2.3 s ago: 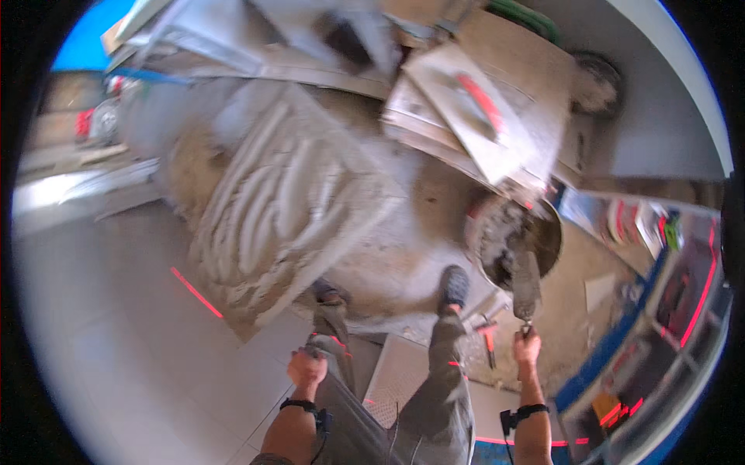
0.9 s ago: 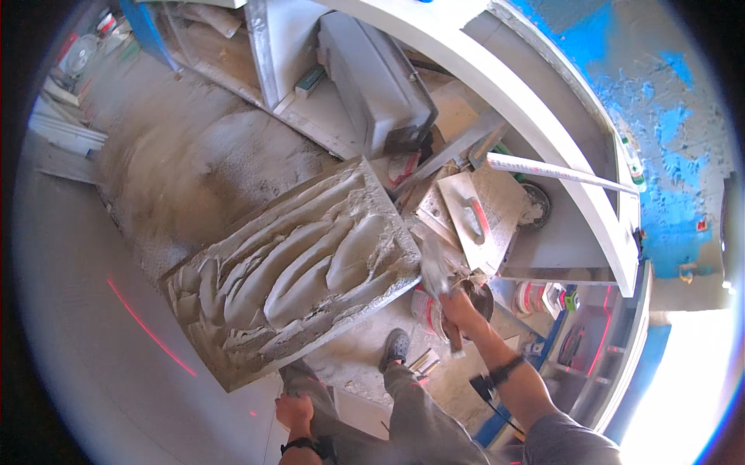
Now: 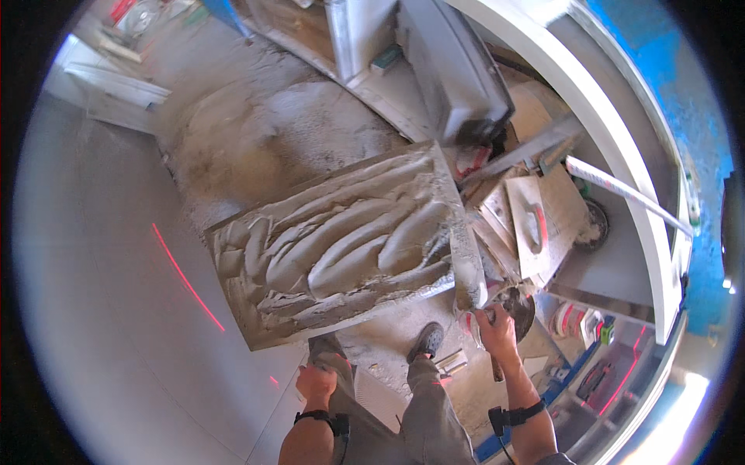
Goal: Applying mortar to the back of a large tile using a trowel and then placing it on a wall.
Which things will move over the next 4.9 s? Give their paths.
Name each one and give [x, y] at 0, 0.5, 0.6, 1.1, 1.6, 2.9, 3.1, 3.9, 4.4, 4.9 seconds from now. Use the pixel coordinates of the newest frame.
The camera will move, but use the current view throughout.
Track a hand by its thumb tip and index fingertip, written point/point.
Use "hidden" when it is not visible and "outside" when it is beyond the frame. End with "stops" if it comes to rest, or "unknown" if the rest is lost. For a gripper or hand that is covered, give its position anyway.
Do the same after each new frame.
metal trowel with wooden handle: [473, 285] [319, 225] [304, 220] [307, 185] [249, 251] [437, 221] [426, 234] [436, 212] [450, 231] [455, 285]
right hand: [479, 311]/[487, 312] [334, 247]/[348, 240] [320, 235]/[334, 226] [315, 197]/[327, 190] [264, 262]/[269, 258] [448, 245]/[455, 242] [431, 262]/[440, 260] [453, 233]/[456, 229] [458, 261]/[467, 254] [458, 317]/[466, 313]

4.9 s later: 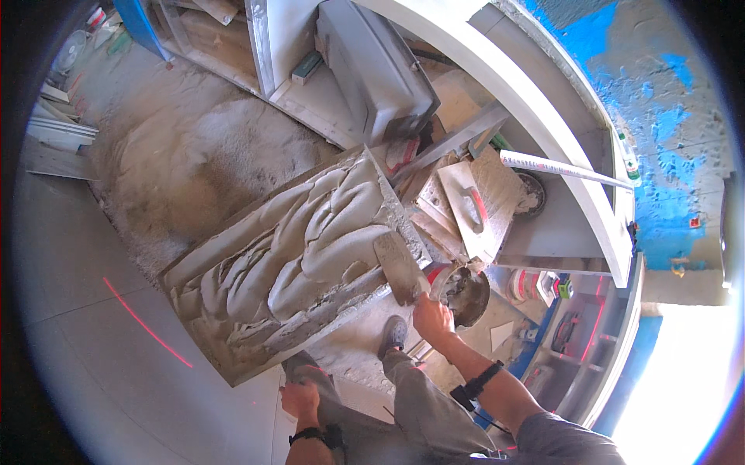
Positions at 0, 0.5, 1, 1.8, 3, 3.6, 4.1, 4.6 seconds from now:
metal trowel with wooden handle: [407, 278] [417, 281] [381, 301] [324, 334] [276, 326] [266, 319] [266, 306] [276, 311]
left hand: [304, 382]/[294, 389] [302, 387]/[291, 392] [304, 390]/[294, 394] [311, 394]/[303, 400] [315, 391]/[308, 396] [305, 392]/[299, 396] stops
right hand: [418, 307]/[425, 302] [431, 313]/[437, 305] [393, 331]/[399, 327] [356, 360]/[358, 353] [308, 328]/[305, 319] [292, 333]/[292, 322] [294, 329]/[296, 318] [284, 346]/[291, 336]

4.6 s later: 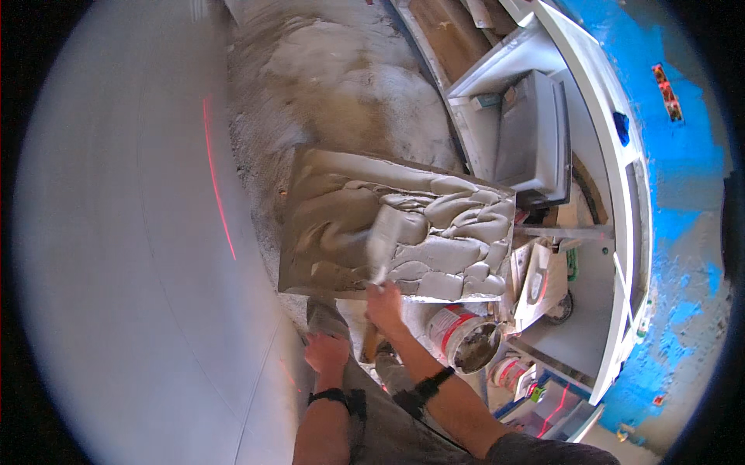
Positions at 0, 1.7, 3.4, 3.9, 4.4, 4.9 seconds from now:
metal trowel with wooden handle: [381, 258] [420, 232] [487, 310] [487, 284] [427, 308] [422, 320]
right hand: [366, 290]/[373, 287] [427, 265]/[430, 262] [488, 330]/[490, 328] [483, 309]/[488, 306] [423, 340]/[429, 337] [419, 349]/[425, 351]

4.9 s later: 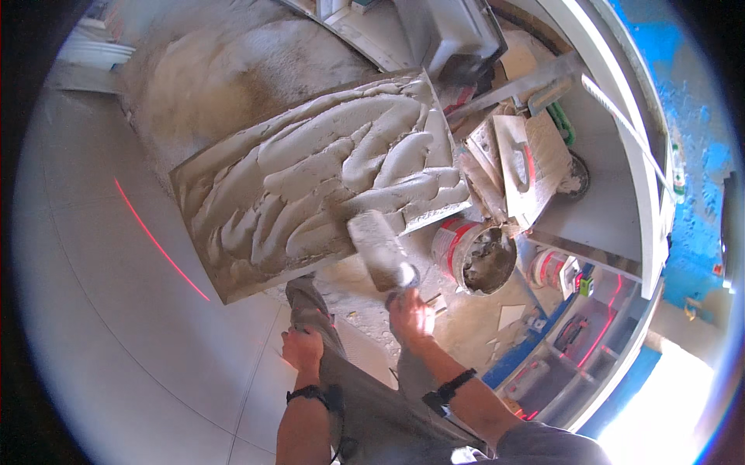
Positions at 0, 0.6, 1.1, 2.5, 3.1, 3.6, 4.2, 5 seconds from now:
metal trowel with wooden handle: [388, 264] [451, 257] [478, 303] [293, 239] [289, 217] [294, 224] [256, 225] [267, 219]
left hand: [306, 329]/[296, 334] [309, 333]/[293, 335] [316, 331]/[302, 333] [309, 323]/[304, 327] [307, 325]/[299, 328] [302, 322]/[296, 327] [306, 318]/[300, 325] [298, 315]/[292, 320]
right hand: [396, 299]/[406, 298] [441, 281]/[446, 284] [469, 319]/[475, 314] [315, 266]/[324, 251] [319, 237]/[323, 228] [323, 252]/[328, 238] [284, 237]/[288, 228] [272, 254]/[283, 249]

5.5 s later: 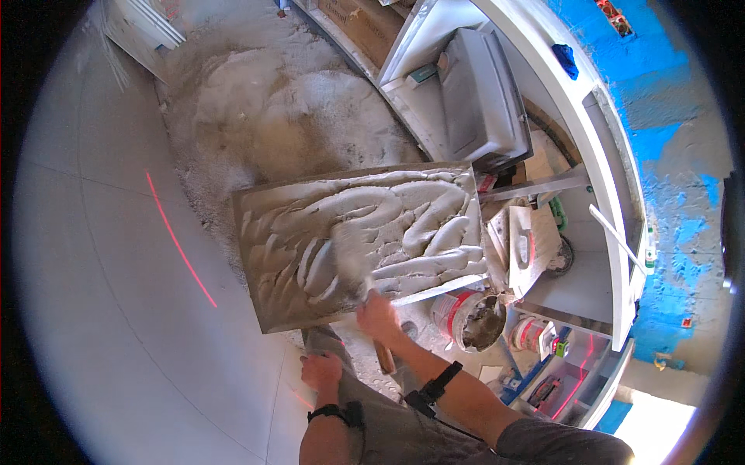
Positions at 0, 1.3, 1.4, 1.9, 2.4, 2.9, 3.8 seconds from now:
metal trowel with wooden handle: [356, 272] [392, 250] [426, 250] [441, 268] [345, 248] [419, 244] [441, 209]
right hand: [362, 304]/[371, 301] [409, 282]/[411, 277] [424, 279]/[430, 276] [452, 298]/[453, 292] [359, 280]/[363, 273] [424, 271]/[433, 269] [444, 232]/[448, 231]

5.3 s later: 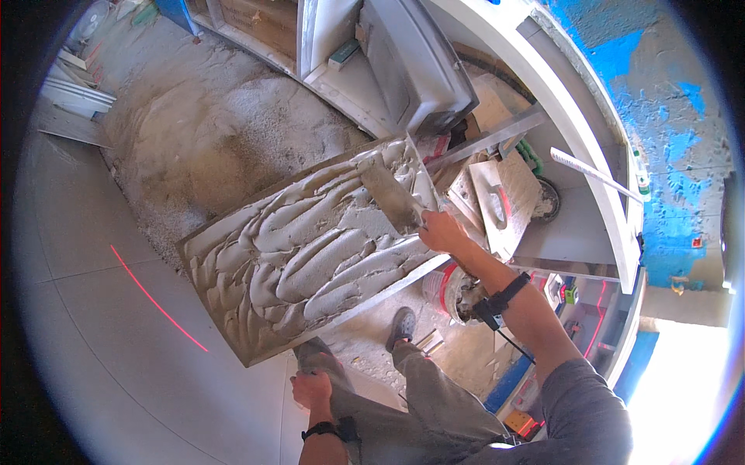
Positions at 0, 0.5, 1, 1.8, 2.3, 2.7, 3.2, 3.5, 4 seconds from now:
metal trowel with wooden handle: [402, 207] [372, 223] [428, 233] [403, 256] [422, 301] [391, 321] [435, 265] [441, 250] [392, 318]
right hand: [421, 230]/[427, 223] [388, 250]/[390, 242] [440, 259]/[445, 250] [414, 288]/[415, 280] [434, 329]/[441, 326] [410, 343]/[415, 336] [448, 292]/[452, 284] [453, 278]/[456, 271] [409, 346]/[416, 343]

